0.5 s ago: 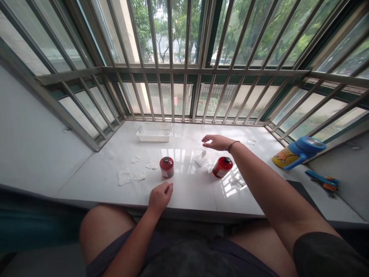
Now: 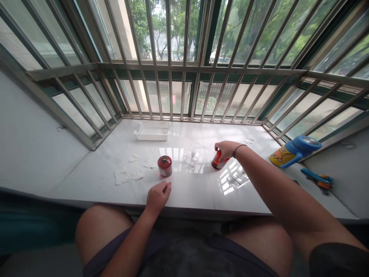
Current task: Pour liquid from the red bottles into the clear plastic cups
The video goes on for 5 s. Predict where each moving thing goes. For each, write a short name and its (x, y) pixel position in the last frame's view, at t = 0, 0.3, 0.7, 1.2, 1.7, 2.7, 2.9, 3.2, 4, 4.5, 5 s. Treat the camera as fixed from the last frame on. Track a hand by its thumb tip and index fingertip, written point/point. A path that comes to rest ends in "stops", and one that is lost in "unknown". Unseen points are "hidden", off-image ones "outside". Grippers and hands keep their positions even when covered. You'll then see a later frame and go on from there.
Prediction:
red bottle: (219, 159) (218, 143) stops
red bottle: (165, 166) (165, 166) (165, 166) (165, 166) (165, 166) (174, 174) stops
clear plastic cup: (192, 159) (192, 159) (192, 159) (192, 159) (198, 171) (205, 175) stops
clear plastic cup: (235, 178) (235, 178) (241, 169) (240, 158) stops
black bottle cap: (164, 158) (164, 158) (164, 158) (164, 158) (164, 158) (172, 167) (172, 167) (172, 167) (171, 165) (149, 177) (147, 177)
left hand: (169, 184)/(167, 193) (169, 184)/(166, 193) (170, 184)/(166, 193) (170, 184)/(167, 194) (167, 183)/(166, 189) (175, 168)/(170, 166) (177, 169)/(171, 162) (177, 169)/(170, 164) (176, 166)/(173, 162) (148, 179)/(149, 177) (146, 182)/(147, 179)
right hand: (220, 164)/(215, 151) (222, 155)/(223, 137) (236, 167)/(236, 157) (197, 157)/(200, 149) (193, 175)/(195, 166) (198, 178)/(201, 171) stops

